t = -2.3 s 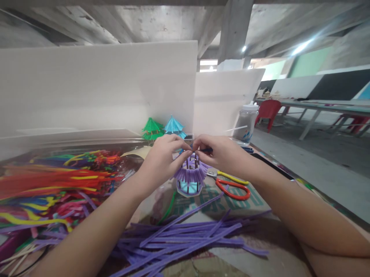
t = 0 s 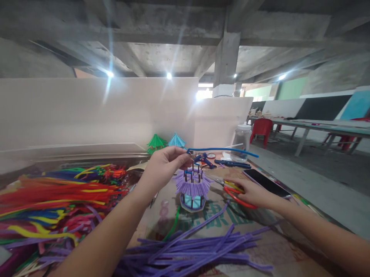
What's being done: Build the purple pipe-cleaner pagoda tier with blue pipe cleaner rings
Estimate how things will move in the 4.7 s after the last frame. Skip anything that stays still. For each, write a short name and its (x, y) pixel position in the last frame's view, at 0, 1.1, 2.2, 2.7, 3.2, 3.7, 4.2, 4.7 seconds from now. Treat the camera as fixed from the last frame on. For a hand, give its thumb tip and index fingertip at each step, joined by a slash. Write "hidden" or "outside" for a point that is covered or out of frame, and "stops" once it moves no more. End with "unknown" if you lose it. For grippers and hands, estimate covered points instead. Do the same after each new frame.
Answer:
blue pipe cleaner: (191, 152) hidden hidden (201, 161) (190, 165) stops
red and yellow scissors: (234, 191) hidden (241, 184) (241, 179) (236, 189) (229, 190) stops
blue hot glue gun: (204, 160) (204, 160) (204, 160) (204, 160) (204, 160) (204, 160) (201, 158) (214, 147)
left hand: (192, 154)/(189, 158) (204, 169)/(199, 175) (206, 173)/(200, 180) (200, 165)/(196, 171) (185, 157)/(182, 158) (183, 155)/(178, 161) (181, 155)/(177, 159) (183, 161)/(181, 164)

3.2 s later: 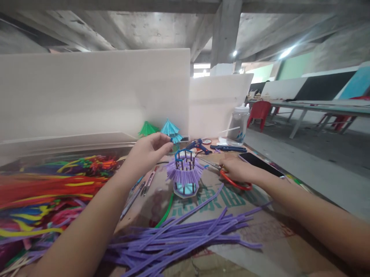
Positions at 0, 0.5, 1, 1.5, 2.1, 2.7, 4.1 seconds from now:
red and yellow scissors: (230, 175) (222, 177) stops
blue hot glue gun: (198, 145) (198, 145) (193, 144) (206, 129) (183, 145) (193, 149) (197, 150)
left hand: (174, 144)/(172, 145) (172, 142)/(167, 148) (169, 142)/(166, 147) (173, 148)/(172, 151) (176, 160)/(178, 160) stops
right hand: (219, 177)/(220, 171) (211, 153)/(209, 148) (200, 152)/(199, 145) (207, 135)/(204, 135) (213, 153)/(207, 154) (206, 159)/(202, 154) (202, 161)/(193, 151)

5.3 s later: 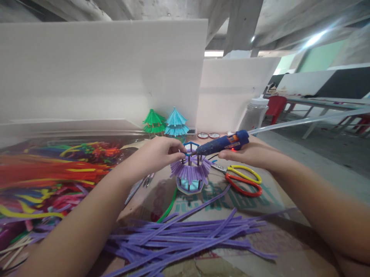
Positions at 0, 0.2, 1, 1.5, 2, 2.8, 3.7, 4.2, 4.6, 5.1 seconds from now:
blue hot glue gun: (225, 143) (226, 143) (231, 137) (206, 131) (202, 139) stops
left hand: (184, 155)/(184, 156) (185, 155)/(184, 156) (183, 154)/(183, 154) (174, 140)/(176, 143) (176, 141)/(181, 138) (194, 150)/(199, 141) (194, 151)/(199, 140) (188, 163)/(189, 152) stops
right hand: (214, 157)/(203, 145) (214, 157)/(204, 145) (221, 148)/(222, 157) (204, 136)/(206, 135) (203, 147)/(205, 144) (201, 153)/(202, 153) (199, 151)/(199, 154) (201, 151)/(199, 154) (196, 156)/(194, 155) (196, 156)/(194, 158)

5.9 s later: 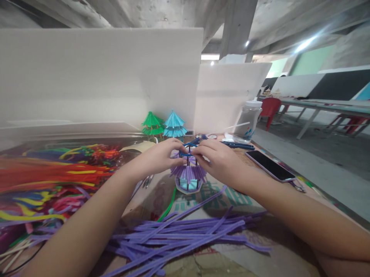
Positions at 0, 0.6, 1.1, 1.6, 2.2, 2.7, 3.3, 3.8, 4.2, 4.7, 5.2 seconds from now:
blue hot glue gun: (197, 140) (197, 140) (197, 140) (197, 140) (197, 140) (197, 140) (202, 141) (199, 138) (229, 118) hidden (232, 137)
left hand: (187, 162)/(188, 155) (186, 159)/(187, 154) (185, 156)/(183, 156) (185, 156)/(183, 157) (186, 156)/(187, 149) (183, 159)/(185, 145) (178, 139)/(178, 139) (181, 142)/(181, 143) (190, 153)/(194, 148) (191, 156)/(191, 153) (191, 153)/(191, 154)
right hand: (194, 155)/(192, 156) (194, 155)/(191, 155) (194, 156)/(192, 156) (194, 155)/(192, 157) (209, 140)/(205, 142) (214, 141)/(215, 145) (210, 146)/(211, 139) (203, 148)/(204, 145) (220, 125)/(218, 125) (223, 145)/(219, 145) (228, 147)/(221, 151)

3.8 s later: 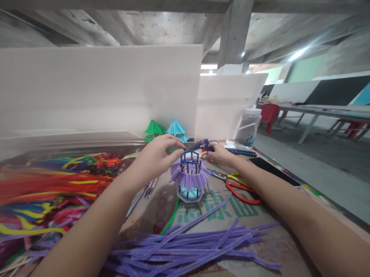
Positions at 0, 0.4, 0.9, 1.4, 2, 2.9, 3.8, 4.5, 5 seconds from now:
blue hot glue gun: (201, 145) (230, 128) (238, 148) (237, 152) (227, 156) (226, 159) (228, 156) (205, 145) (203, 149)
left hand: (183, 151)/(184, 152) (192, 162)/(197, 157) (193, 165)/(194, 162) (193, 161)/(193, 162) (192, 160)/(192, 161) stops
right hand: (204, 155)/(206, 152) (221, 133)/(219, 133) (226, 154)/(221, 154) (230, 155)/(223, 159) (221, 164)/(213, 155) (219, 165)/(208, 153) (226, 159)/(228, 166) (203, 150)/(206, 148) unknown

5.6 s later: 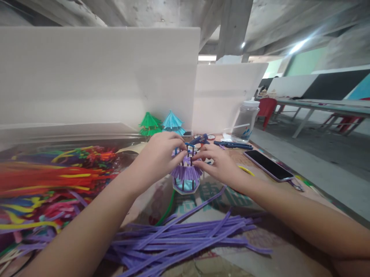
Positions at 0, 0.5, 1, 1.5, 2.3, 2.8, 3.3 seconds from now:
left hand: (185, 151)/(185, 153) (185, 153)/(186, 155) (186, 153)/(186, 155) (187, 154)/(187, 155) (182, 144)/(183, 143) (177, 150)/(182, 153) (178, 150)/(183, 150)
right hand: (192, 162)/(191, 162) (189, 162)/(189, 165) (190, 162)/(190, 164) (190, 162)/(191, 164) (198, 154)/(198, 161) (203, 157)/(188, 153) (203, 155)/(192, 149)

